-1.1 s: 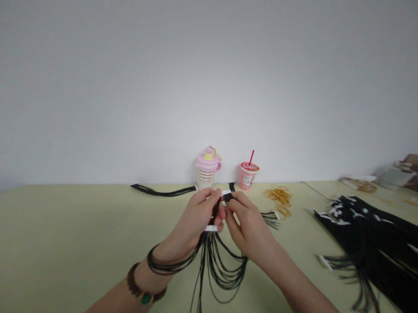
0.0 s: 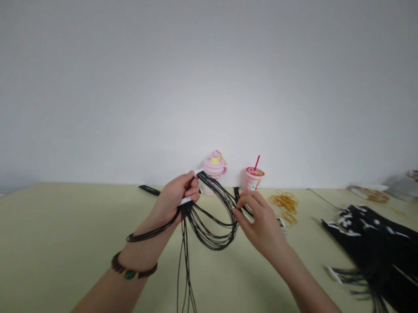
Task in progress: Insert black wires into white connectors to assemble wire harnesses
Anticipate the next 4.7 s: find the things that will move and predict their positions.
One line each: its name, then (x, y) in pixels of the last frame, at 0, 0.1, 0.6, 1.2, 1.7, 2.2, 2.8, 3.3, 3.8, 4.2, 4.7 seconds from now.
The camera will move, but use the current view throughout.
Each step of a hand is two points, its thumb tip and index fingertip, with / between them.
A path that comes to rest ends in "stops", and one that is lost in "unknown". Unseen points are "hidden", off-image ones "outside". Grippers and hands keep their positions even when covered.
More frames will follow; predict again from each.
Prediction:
black wire harness with white connectors: (189, 209) (192, 209) (203, 216) (215, 224) (204, 215) (171, 194) (172, 194) (208, 218) (220, 235) (222, 238) (224, 240)
left hand: (197, 173)/(194, 181) (198, 172)/(196, 183) (205, 174)/(205, 186) (215, 182)/(215, 193) (202, 173)/(202, 184) unknown
right hand: (237, 210)/(237, 210) (236, 213)/(234, 205) (215, 244)/(211, 253) (218, 237)/(221, 249) (222, 232)/(215, 235) (319, 231)/(319, 237) outside (246, 221)/(241, 225) (233, 211)/(232, 218) (235, 211)/(234, 220) (236, 213)/(236, 226)

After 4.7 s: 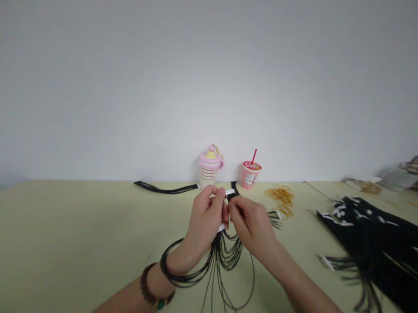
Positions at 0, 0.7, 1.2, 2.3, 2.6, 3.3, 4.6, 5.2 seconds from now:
black wire harness with white connectors: (220, 235) (220, 236) (216, 230) (192, 208) (188, 205) (191, 206) (218, 234) (219, 236)
left hand: (226, 189)/(225, 202) (227, 189)/(226, 202) (223, 184)/(222, 198) (192, 165)/(190, 178) (188, 164)/(186, 176) (194, 166)/(192, 179) (226, 186)/(224, 202) (227, 187)/(225, 203)
right hand: (232, 207)/(232, 220) (231, 207)/(231, 219) (229, 202)/(228, 208) (202, 241)/(202, 244) (215, 244)/(208, 235) (352, 177)/(346, 181) (231, 207)/(228, 225) (231, 207)/(229, 225)

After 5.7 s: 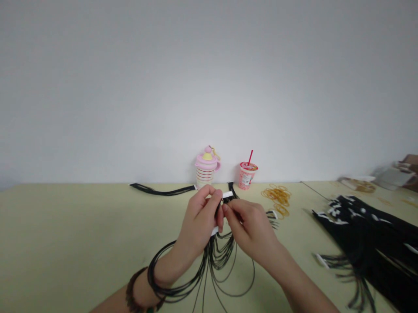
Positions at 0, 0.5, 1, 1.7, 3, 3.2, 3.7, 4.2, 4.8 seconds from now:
black wire harness with white connectors: (214, 238) (212, 237) (213, 237) (214, 239) (178, 207) (183, 212) (197, 222) stops
left hand: (223, 191)/(222, 206) (221, 190)/(221, 204) (222, 189)/(221, 205) (222, 190)/(221, 205) (176, 165)/(173, 178) (183, 166)/(179, 181) (200, 175)/(196, 189) stops
right hand: (227, 210)/(227, 226) (226, 207)/(226, 221) (227, 207)/(227, 215) (225, 203)/(225, 213) (197, 256)/(194, 251) (192, 248)/(196, 257) (201, 239)/(214, 259) (206, 236)/(212, 253) (207, 245)/(212, 263)

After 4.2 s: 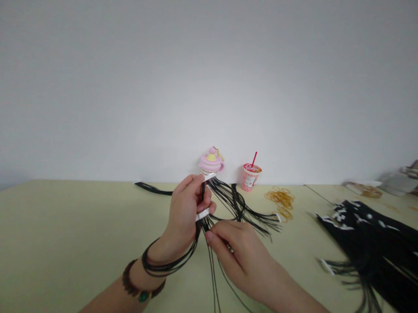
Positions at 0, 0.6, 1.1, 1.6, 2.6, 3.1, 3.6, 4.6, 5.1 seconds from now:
black wire harness with white connectors: (204, 221) (204, 220) (205, 222) (205, 220) (197, 216) (196, 214) (205, 218) stops
left hand: (207, 176)/(203, 188) (206, 175)/(203, 187) (209, 176)/(205, 189) (207, 176)/(204, 189) (199, 171)/(195, 184) (197, 170)/(193, 182) (210, 177)/(206, 191) (211, 178)/(209, 192) (213, 179)/(209, 191)
right hand: (211, 235)/(218, 253) (212, 244)/(217, 262) (209, 243)/(220, 262) (211, 240)/(211, 261) (233, 234)/(226, 229) (339, 184)/(333, 180) (222, 217)/(221, 231) stops

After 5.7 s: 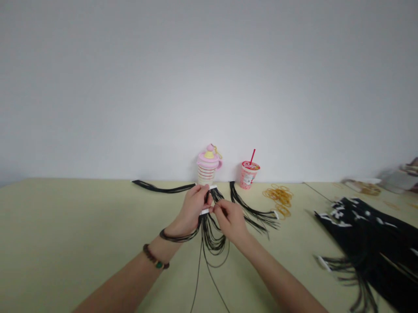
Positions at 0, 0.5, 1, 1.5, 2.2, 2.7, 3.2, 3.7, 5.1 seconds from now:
black wire harness with white connectors: (206, 217) (205, 225) (206, 226) (205, 233) (204, 244) (197, 240) (197, 240) (198, 241) (204, 248)
left hand: (213, 186)/(210, 197) (208, 200)/(207, 211) (209, 200)/(207, 210) (209, 205)/(207, 216) (207, 213)/(205, 228) (199, 210)/(197, 221) (198, 209)/(198, 219) (199, 209)/(199, 219) (207, 214)/(205, 227)
right hand: (217, 208)/(212, 215) (215, 214)/(213, 216) (214, 214)/(212, 218) (213, 217)/(210, 221) (215, 229)/(212, 232) (204, 283)/(210, 289) (211, 270)/(203, 274) (198, 288)/(195, 284) (216, 237)/(215, 248)

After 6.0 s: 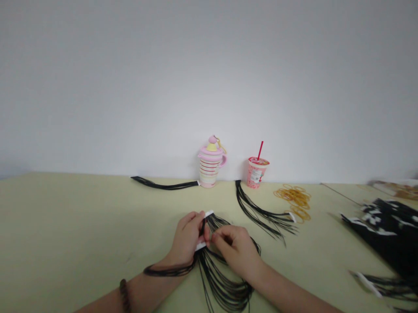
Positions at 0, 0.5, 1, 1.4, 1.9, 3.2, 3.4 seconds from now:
black wire harness with white connectors: (202, 252) (202, 253) (202, 252) (204, 254) (203, 253) (196, 244) (197, 243)
left hand: (209, 211)/(204, 226) (208, 211)/(203, 227) (209, 211)/(203, 226) (212, 213)/(206, 228) (210, 212)/(206, 228) (199, 206)/(199, 218) (199, 206)/(199, 217)
right hand: (216, 236)/(211, 248) (215, 235)/(213, 245) (216, 233)/(212, 244) (216, 235)/(211, 245) (215, 234)/(212, 244) (207, 312)/(192, 274) (250, 217)/(242, 219)

